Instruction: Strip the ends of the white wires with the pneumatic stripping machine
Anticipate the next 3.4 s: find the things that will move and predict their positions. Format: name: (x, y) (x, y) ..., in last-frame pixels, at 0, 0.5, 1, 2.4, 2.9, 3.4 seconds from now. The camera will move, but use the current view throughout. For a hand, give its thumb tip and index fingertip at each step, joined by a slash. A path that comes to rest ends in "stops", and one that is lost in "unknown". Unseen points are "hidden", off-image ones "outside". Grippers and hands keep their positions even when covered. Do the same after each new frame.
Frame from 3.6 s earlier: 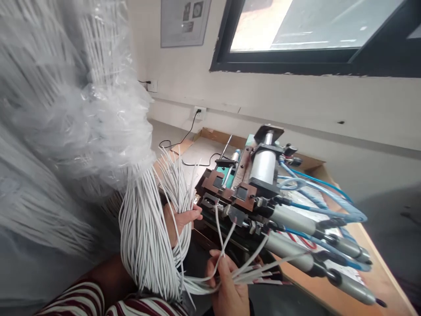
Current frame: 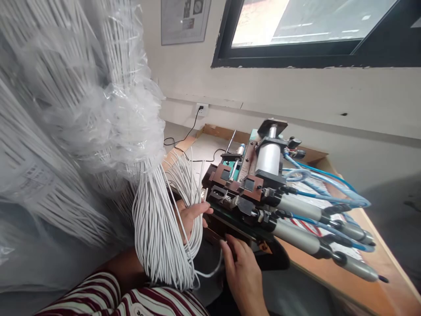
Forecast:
large bundle of white wires: (189, 215) hidden hidden (196, 204) (194, 204) (195, 200)
single white wire: (220, 260) (208, 215) (218, 207) (221, 224) (203, 235) (220, 214)
right hand: (220, 242)/(220, 240) (210, 217)/(205, 214) (220, 210)/(215, 208) (219, 230)/(217, 241) (202, 242)/(202, 250) (223, 207)/(216, 208)

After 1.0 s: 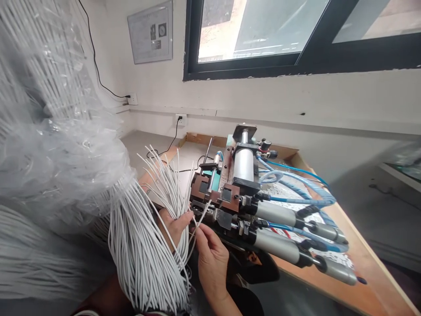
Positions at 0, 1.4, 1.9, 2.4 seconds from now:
single white wire: (197, 227) (202, 246) (189, 258) (198, 236)
right hand: (198, 231)/(195, 228) (199, 255)/(199, 267) (187, 268)/(188, 278) (200, 228)/(195, 228)

